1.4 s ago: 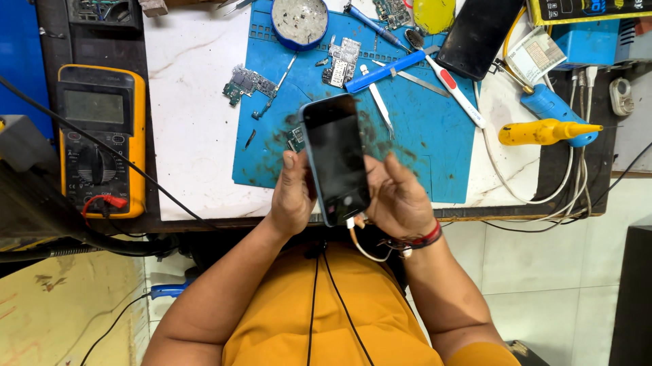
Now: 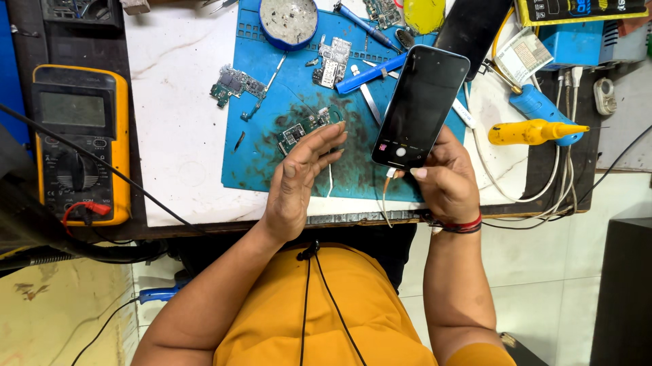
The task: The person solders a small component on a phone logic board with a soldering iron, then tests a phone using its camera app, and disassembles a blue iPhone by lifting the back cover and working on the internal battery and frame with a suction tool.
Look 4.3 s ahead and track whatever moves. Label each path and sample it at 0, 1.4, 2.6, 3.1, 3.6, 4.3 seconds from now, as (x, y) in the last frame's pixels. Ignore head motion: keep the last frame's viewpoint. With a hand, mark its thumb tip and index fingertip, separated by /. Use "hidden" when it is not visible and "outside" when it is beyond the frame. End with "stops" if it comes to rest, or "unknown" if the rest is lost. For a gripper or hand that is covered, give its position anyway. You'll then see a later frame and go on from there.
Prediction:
white charging cable: (386, 208) (385, 211) (424, 236) hidden hidden (367, 211)
left hand: (287, 163)/(336, 129) (344, 179)/(341, 132) (238, 168)/(315, 130) (244, 167)/(316, 130) (242, 167)/(312, 130) (266, 165)/(317, 132)
right hand: (421, 172)/(410, 122) (443, 128)/(401, 112) (240, 219)/(210, 288) unknown

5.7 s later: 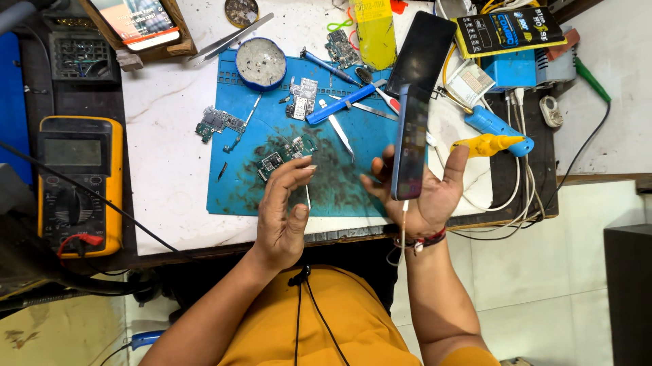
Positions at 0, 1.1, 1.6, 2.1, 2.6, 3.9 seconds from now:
blue iPhone with open back: (410, 142) (426, 135) (382, 144) (379, 144) (251, 180) (302, 183)
white charging cable: (403, 236) (395, 221) (372, 228) (346, 236) (316, 245) (340, 271)
left hand: (303, 207)/(310, 170) (294, 202)/(305, 168) (294, 200)/(303, 166) (315, 198)/(316, 167) (263, 197)/(259, 173) (321, 200)/(312, 173)
right hand: (465, 152)/(398, 139) (461, 129)/(417, 110) (368, 161)/(396, 135) (356, 159)/(394, 139) (403, 159)/(469, 150) (356, 221)/(343, 208)

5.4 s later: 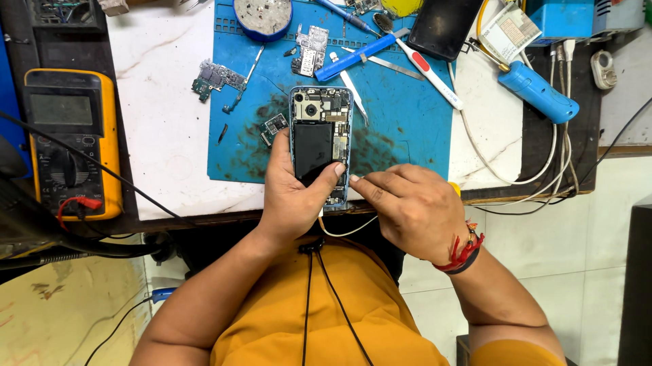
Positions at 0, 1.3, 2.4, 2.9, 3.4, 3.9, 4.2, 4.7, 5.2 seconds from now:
blue iPhone with open back: (321, 147) (295, 128) (282, 134) (331, 158) (304, 136) (293, 134) (294, 134) (277, 136) (231, 170)
white charging cable: (342, 235) (332, 223) (329, 223) (321, 239) (344, 222) (340, 214) (339, 212) (327, 202) (308, 238)
yellow squeeze bottle: (454, 189) (525, 117) stops
small white SIM card: hidden hidden (342, 153) (407, 130) (411, 127) stops
left hand: (339, 165)/(322, 131) (300, 149)/(296, 117) (297, 151)/(289, 117) (324, 173)/(328, 124) (310, 153)/(306, 121) (305, 151)/(298, 119) (307, 151)/(301, 121) (298, 153)/(288, 121) (205, 177)/(288, 130)
right hand: (382, 200)/(351, 178) (344, 187)/(355, 152) (353, 154)/(350, 143) (412, 131)/(417, 122) (413, 129)/(427, 116) (356, 158)/(372, 145) (349, 160)/(363, 146) (328, 196)/(328, 156) (288, 249)/(293, 236)

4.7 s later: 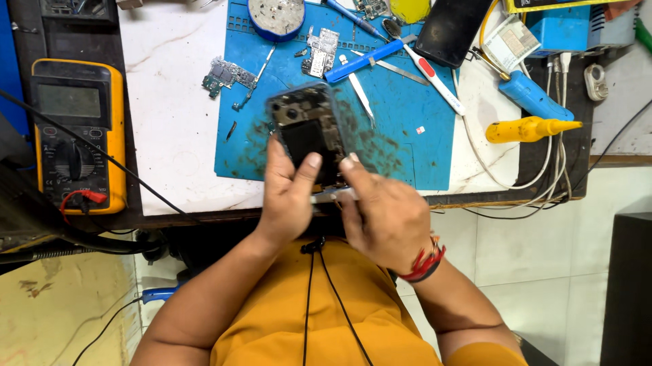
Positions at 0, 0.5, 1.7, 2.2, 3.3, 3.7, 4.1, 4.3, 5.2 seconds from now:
blue iPhone with open back: (310, 137) (270, 163) (330, 152) (357, 153) (334, 150) stops
white charging cable: (341, 203) (321, 236) (336, 238) stops
small white SIM card: (420, 130) (420, 130) (420, 130) (422, 123) hidden hidden hidden hidden (333, 150)
black smartphone: (452, 28) (452, 28) (452, 28) (452, 28) (452, 28) (438, 25) (435, 15) stops
green circuit board: (304, 112) (304, 112) (304, 112) (304, 112) (263, 89) (235, 80) (232, 88) stops
grey L-shaped logic board: (228, 75) (228, 75) (228, 75) (228, 75) (221, 67) (198, 36) (202, 30) stops
thin metallic circuit strip: (257, 77) (257, 77) (257, 77) (257, 77) (256, 64) (232, 54) (236, 50) stops
blue plastic pry tool: (364, 61) (364, 61) (364, 61) (364, 61) (364, 61) (353, 71) (355, 64) stops
small black SIM tray: hidden hidden hidden hidden hidden (447, 51) (419, 87) (357, 133) (366, 152)
left hand: (315, 155)/(306, 123) (230, 175)/(308, 132) (336, 190)/(315, 121) (364, 187)/(357, 116) (344, 158)/(306, 106) (295, 126)/(282, 97) (287, 131)/(292, 114) (333, 156)/(332, 142) (330, 152)/(333, 157)
right hand: (345, 197)/(350, 158) (303, 249)/(308, 236) (379, 182)/(386, 171) (420, 130)/(432, 127) (483, 42)/(481, 45) (450, 51)/(449, 48) (422, 92)/(423, 82) (370, 138)/(369, 125) (375, 161)/(372, 150)

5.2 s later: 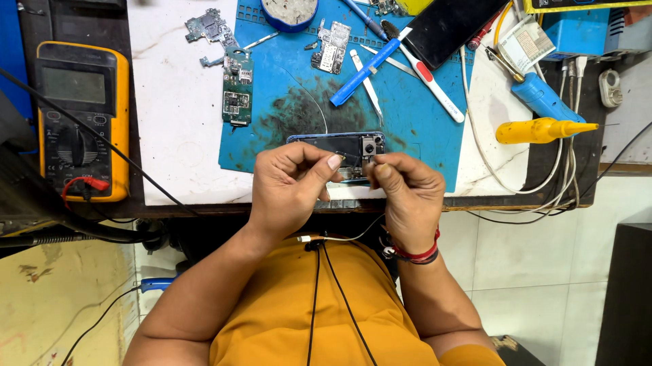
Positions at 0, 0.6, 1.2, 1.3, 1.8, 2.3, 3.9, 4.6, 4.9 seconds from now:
small white SIM card: (338, 158) (337, 157) (337, 154) (338, 153) (341, 156) (350, 165) hidden hidden hidden
black smartphone: (448, 27) (448, 27) (448, 27) (448, 27) (448, 27) (448, 27) (518, 35) (369, 113) (354, 123)
small black SIM tray: (371, 161) (363, 167) (367, 170) (366, 169) (360, 166) (357, 162) (485, 172) (411, 177) (398, 177)
left hand: (335, 160)/(337, 164) (334, 163)/(336, 165) (332, 161)/(335, 162) (333, 161)/(337, 162) (337, 168)/(339, 163) (344, 176)/(349, 170) outside (343, 132)/(343, 108) (335, 147)/(331, 119)
right hand: (380, 170)/(378, 158) (370, 174)/(378, 156) (372, 173)/(373, 152) (373, 171)/(374, 149) (373, 172)/(372, 159) (372, 167)/(368, 156) (496, 177)/(509, 173) (424, 179)/(437, 173) (404, 186)/(416, 179)

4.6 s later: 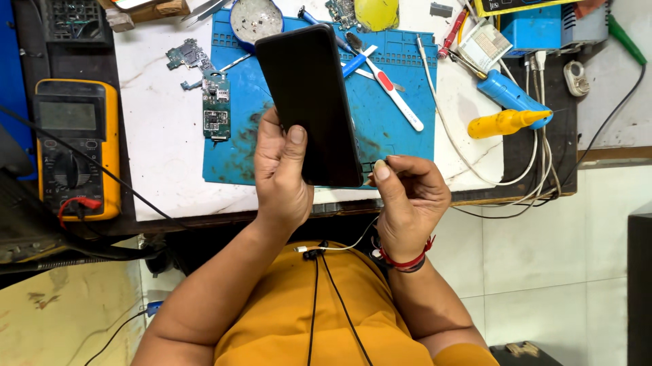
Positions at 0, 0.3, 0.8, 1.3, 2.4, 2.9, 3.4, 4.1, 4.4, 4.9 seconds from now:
black smartphone: (309, 107) (296, 116) (281, 120) hidden hidden hidden hidden hidden hidden hidden
phone back cover panel: hidden hidden hidden hidden hidden hidden outside (220, 133) (218, 139) (260, 179)
left hand: (298, 130)/(298, 108) (292, 143)/(286, 118) (285, 148)/(284, 123) (292, 184)/(284, 160) (244, 140)/(232, 120) (220, 123)/(208, 104) (223, 141)/(200, 112) (185, 151)/(264, 111) (162, 144)/(248, 104) (107, 278)/(256, 228)
right hand: (381, 169)/(392, 161) (364, 177)/(374, 169) (333, 186)/(352, 157) unknown

